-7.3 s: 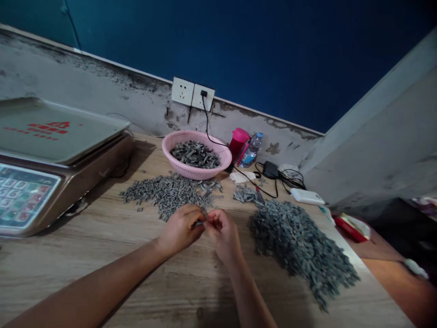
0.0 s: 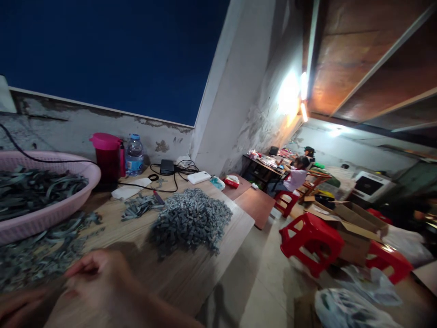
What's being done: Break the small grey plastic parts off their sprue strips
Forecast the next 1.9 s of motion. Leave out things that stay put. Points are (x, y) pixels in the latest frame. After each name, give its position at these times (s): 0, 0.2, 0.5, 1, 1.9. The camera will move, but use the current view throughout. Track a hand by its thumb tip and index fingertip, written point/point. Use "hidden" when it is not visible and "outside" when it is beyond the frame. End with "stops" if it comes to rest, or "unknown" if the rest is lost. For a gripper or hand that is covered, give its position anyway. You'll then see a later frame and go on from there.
small grey plastic strip: hidden (60, 279) (48, 284) hidden hidden

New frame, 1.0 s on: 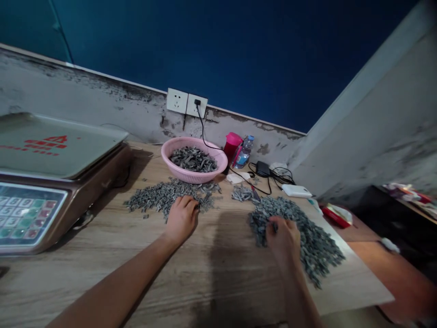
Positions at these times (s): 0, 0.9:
right hand: (270, 222)/(267, 219) (213, 204)/(212, 203)

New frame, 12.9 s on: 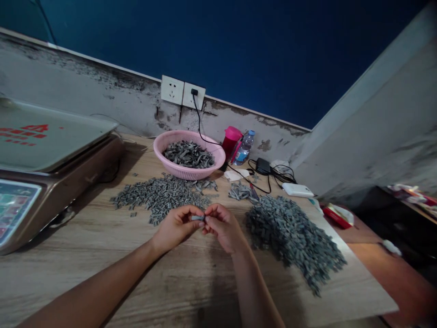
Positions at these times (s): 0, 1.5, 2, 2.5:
small grey plastic strip: (198, 218) hidden hidden (208, 215)

